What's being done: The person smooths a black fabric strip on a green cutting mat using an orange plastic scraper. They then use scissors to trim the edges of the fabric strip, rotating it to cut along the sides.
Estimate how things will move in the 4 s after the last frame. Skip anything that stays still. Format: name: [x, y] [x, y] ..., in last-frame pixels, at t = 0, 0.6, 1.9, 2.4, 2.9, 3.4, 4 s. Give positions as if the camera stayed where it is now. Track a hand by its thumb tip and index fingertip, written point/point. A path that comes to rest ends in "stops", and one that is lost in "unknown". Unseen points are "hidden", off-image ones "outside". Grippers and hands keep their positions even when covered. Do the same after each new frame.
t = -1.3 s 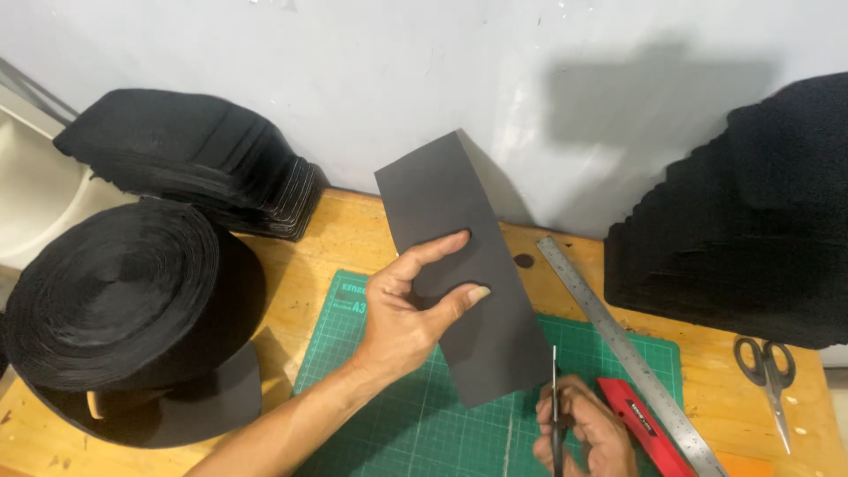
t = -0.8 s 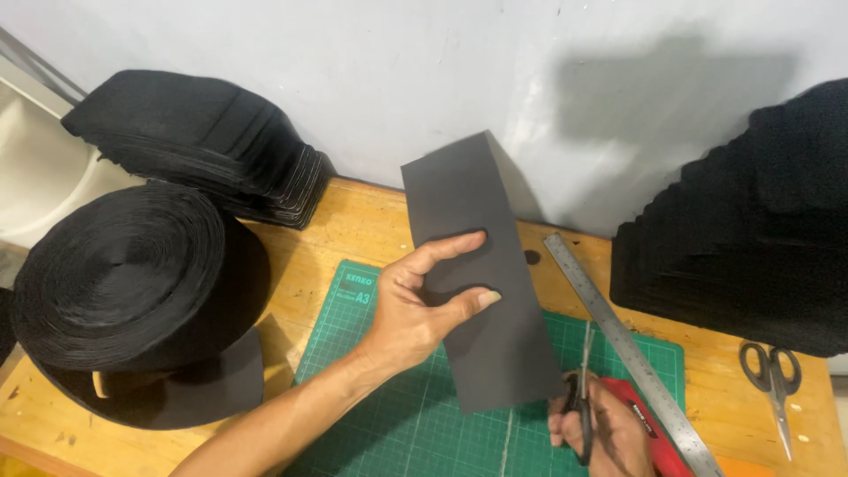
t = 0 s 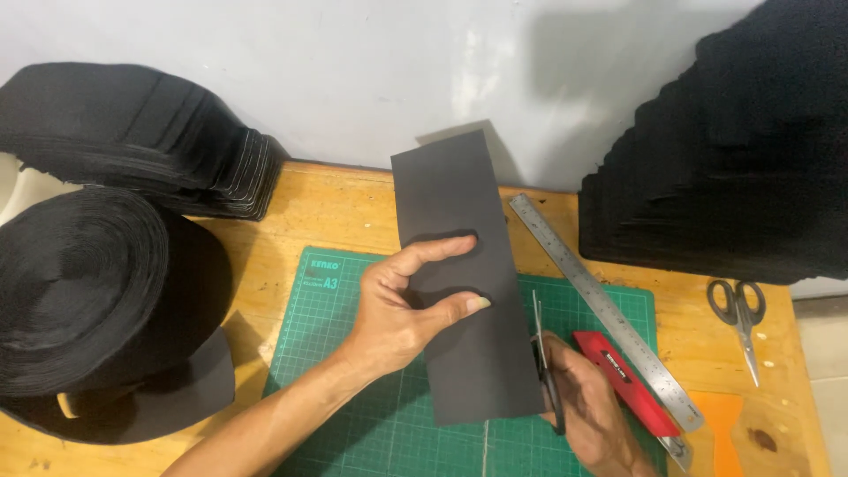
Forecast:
black fabric strip: [468, 278] [477, 292] [488, 316] [490, 320] [486, 334] [469, 272] [461, 284]
black-handled scissors: [543, 360] [537, 367] [544, 352] [543, 356] [567, 334] [543, 256] [517, 302]
left hand: [480, 300]/[469, 244] [487, 313]/[478, 258] [508, 339]/[506, 285] [509, 342]/[507, 289] [500, 317]/[490, 285] [479, 245]/[468, 232] [480, 260]/[481, 224]
right hand: [536, 368]/[510, 347] [540, 378]/[523, 395] [545, 366]/[540, 389] [538, 360]/[517, 373] [559, 353]/[531, 363] [551, 262]/[500, 236] [507, 308]/[477, 285]

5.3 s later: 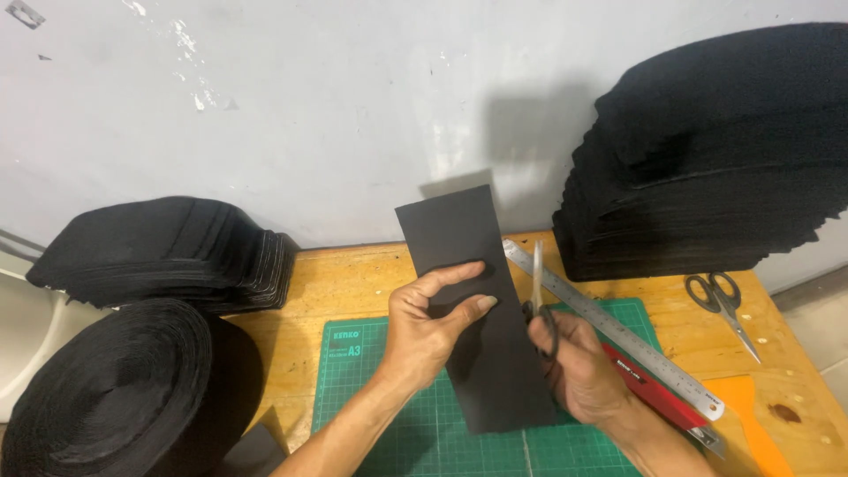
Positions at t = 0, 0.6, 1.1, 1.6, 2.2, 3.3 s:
black fabric strip: [478, 313] [461, 310] [466, 334] [471, 325] [478, 328] [492, 348]
black-handled scissors: [538, 306] [539, 314] [518, 345] [518, 328] [520, 314] [534, 313]
left hand: [491, 299]/[483, 269] [465, 288]/[456, 263] [464, 284]/[458, 260] [475, 293]/[468, 265] [487, 305]/[483, 275] [503, 328]/[502, 289]
right hand: [532, 325]/[538, 345] [541, 325]/[497, 319] [506, 345]/[485, 356] [507, 338]/[500, 355] [513, 332]/[512, 353] [524, 322]/[511, 333]

